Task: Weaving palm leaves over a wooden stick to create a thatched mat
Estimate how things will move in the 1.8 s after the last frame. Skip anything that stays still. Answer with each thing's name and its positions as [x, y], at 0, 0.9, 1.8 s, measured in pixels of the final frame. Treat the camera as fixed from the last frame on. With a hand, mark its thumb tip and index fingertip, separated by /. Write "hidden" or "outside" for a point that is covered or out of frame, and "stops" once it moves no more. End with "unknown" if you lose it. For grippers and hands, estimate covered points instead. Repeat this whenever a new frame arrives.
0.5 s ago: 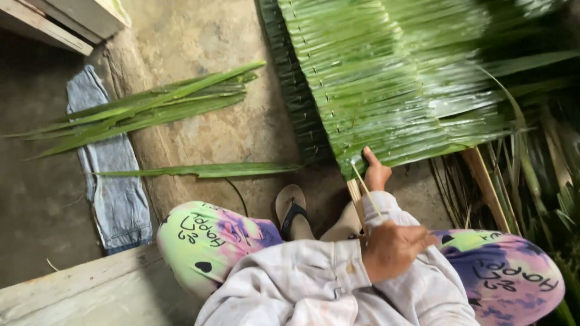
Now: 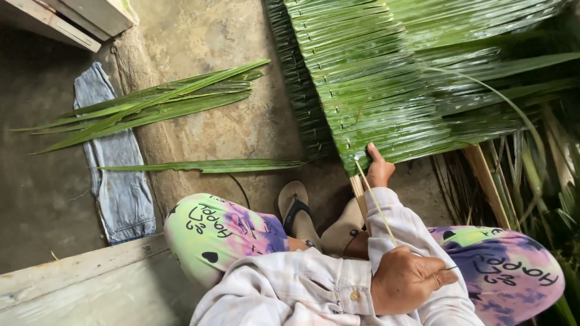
thin stitching strip: [391, 237] [372, 80] [372, 80]
single green palm leaf: [204, 166] [204, 166] [205, 181]
left hand: [454, 274]/[432, 285] [272, 213]/[266, 173] [262, 177]/[262, 174]
right hand: [370, 144]/[373, 148] [384, 137]/[391, 140] [410, 222]/[410, 207]

